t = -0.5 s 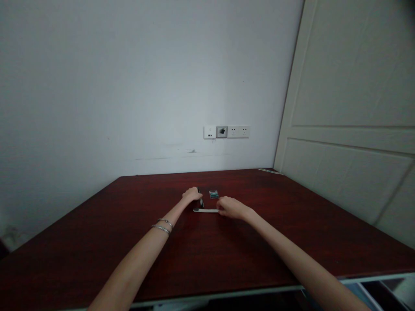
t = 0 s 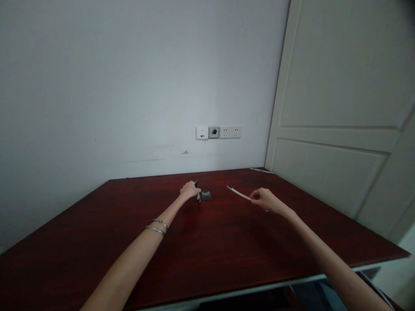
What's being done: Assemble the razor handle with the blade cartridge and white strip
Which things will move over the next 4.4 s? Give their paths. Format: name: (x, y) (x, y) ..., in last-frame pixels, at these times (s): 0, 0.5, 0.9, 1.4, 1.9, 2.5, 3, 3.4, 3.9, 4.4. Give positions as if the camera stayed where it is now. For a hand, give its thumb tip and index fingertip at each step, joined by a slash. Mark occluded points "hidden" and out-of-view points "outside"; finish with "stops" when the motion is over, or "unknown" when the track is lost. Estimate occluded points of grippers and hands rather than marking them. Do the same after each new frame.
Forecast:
silver and black razor handle: (198, 195) (241, 198) (244, 198) (247, 199) (246, 198) stops
green blade cartridge in clear case: (206, 195) (206, 195) (206, 195) (206, 195) (206, 195) (207, 195) (254, 183) (257, 191) stops
small dark razor head: (196, 183) hidden hidden hidden hidden (240, 187) stops
left hand: (200, 191)/(196, 190) (242, 193)/(237, 189) (245, 193)/(239, 190) (249, 194)/(241, 191) (219, 192)/(216, 186) (208, 199)/(208, 187) (195, 192)/(194, 187) (191, 192)/(190, 190) (183, 196)/(182, 194) (182, 200)/(181, 197)
right hand: (252, 201)/(250, 203) (254, 194)/(255, 195) (255, 197)/(256, 197) (254, 192)/(256, 193) (228, 188)/(224, 185) (212, 199)/(206, 190) (259, 186)/(254, 178) (262, 194)/(255, 185) (238, 178)/(235, 172) (201, 196)/(200, 193)

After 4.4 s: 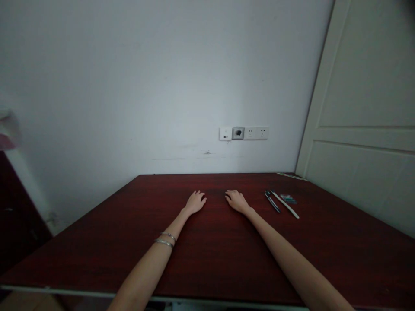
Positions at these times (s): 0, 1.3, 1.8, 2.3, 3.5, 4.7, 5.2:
silver and black razor handle: (273, 203) (273, 203) (273, 203) (275, 204) (211, 192) (206, 204) (206, 203)
white toothbrush-like strip: (285, 204) (285, 204) (285, 204) (285, 204) (277, 200) (217, 207) (217, 207)
small dark razor head: (268, 194) (268, 194) (268, 194) hidden (210, 182) (206, 192) (207, 192)
left hand: (206, 198)/(205, 195) (250, 196)/(250, 197) (269, 199)/(269, 201) (279, 200)/(271, 197) (211, 189)/(210, 194) (207, 198)/(204, 203) (208, 199)/(204, 204)

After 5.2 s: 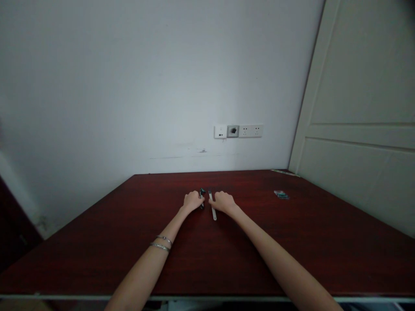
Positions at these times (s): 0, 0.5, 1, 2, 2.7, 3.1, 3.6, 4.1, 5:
silver and black razor handle: (202, 202) (203, 201) (203, 201) (203, 201) (202, 200) (202, 198) (205, 187) (209, 187) (213, 192)
green blade cartridge in clear case: (281, 194) (282, 193) (283, 193) (223, 196) (221, 198) stops
small dark razor head: (202, 191) (203, 191) (203, 191) (203, 191) (202, 191) (203, 191) (205, 178) stops
left hand: (204, 198)/(199, 203) (199, 190)/(197, 197) (197, 191)/(197, 198) (200, 193)/(199, 197) (206, 199)/(199, 201) (204, 199)/(200, 201) (206, 189)/(204, 193) (209, 190)/(209, 194) (197, 175)/(206, 178)
right hand: (211, 199)/(216, 200) (270, 185)/(271, 181) (279, 196)/(283, 183) (219, 202)/(222, 185) (219, 203)/(221, 186) (221, 194)/(221, 185) (210, 184)/(209, 188) stops

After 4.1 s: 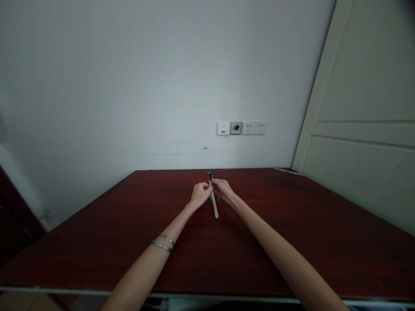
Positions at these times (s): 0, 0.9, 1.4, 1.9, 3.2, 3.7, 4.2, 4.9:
silver and black razor handle: (211, 184) (215, 189) (214, 193) (215, 192) (216, 190) (218, 186) stops
small dark razor head: (210, 174) (210, 176) (208, 181) (207, 182) (203, 198) stops
left hand: (211, 187)/(211, 191) (199, 171)/(208, 175) (203, 173)/(214, 174) (204, 173)/(215, 173) (201, 178)/(208, 183) (205, 180)/(206, 181) (208, 189)/(209, 183) (217, 189)/(218, 187)

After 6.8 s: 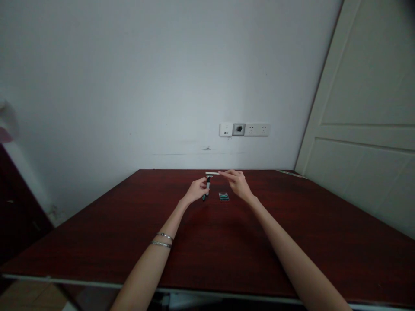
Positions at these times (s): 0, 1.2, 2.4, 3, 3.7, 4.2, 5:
white toothbrush-like strip: (224, 175) (225, 175) (229, 174) (229, 176) (233, 177) stops
left hand: (208, 191)/(211, 184) (211, 193)/(213, 186) (211, 193)/(213, 187) (212, 192)/(213, 185) (213, 191)/(216, 189) stops
right hand: (230, 178)/(221, 172) (230, 178)/(221, 174) (233, 179)/(225, 173) (233, 180)/(224, 174) (237, 182)/(227, 174) stops

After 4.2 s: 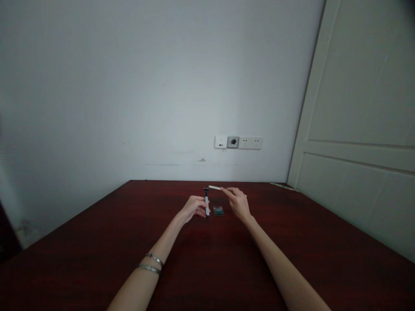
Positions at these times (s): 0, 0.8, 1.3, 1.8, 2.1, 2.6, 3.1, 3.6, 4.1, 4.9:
silver and black razor handle: (207, 205) (206, 205) (206, 202) (206, 201) (206, 201) (206, 201) (208, 201) (209, 202) (207, 203) (202, 195)
left hand: (208, 207)/(211, 204) (208, 207)/(210, 203) (208, 203)/(211, 199) (209, 201)/(210, 198) (208, 202)/(210, 198) (209, 202)/(210, 197) (211, 202)/(213, 197) (211, 204)/(212, 199) (210, 205)/(211, 199) (204, 201)/(203, 194)
right hand: (231, 196)/(221, 188) (231, 196)/(221, 188) (222, 194)/(218, 190) (223, 193)/(220, 189) (222, 193)/(219, 189) (221, 194)/(218, 190) (220, 194)/(216, 188) (221, 194)/(217, 189) (223, 195)/(217, 189) (225, 193)/(221, 187)

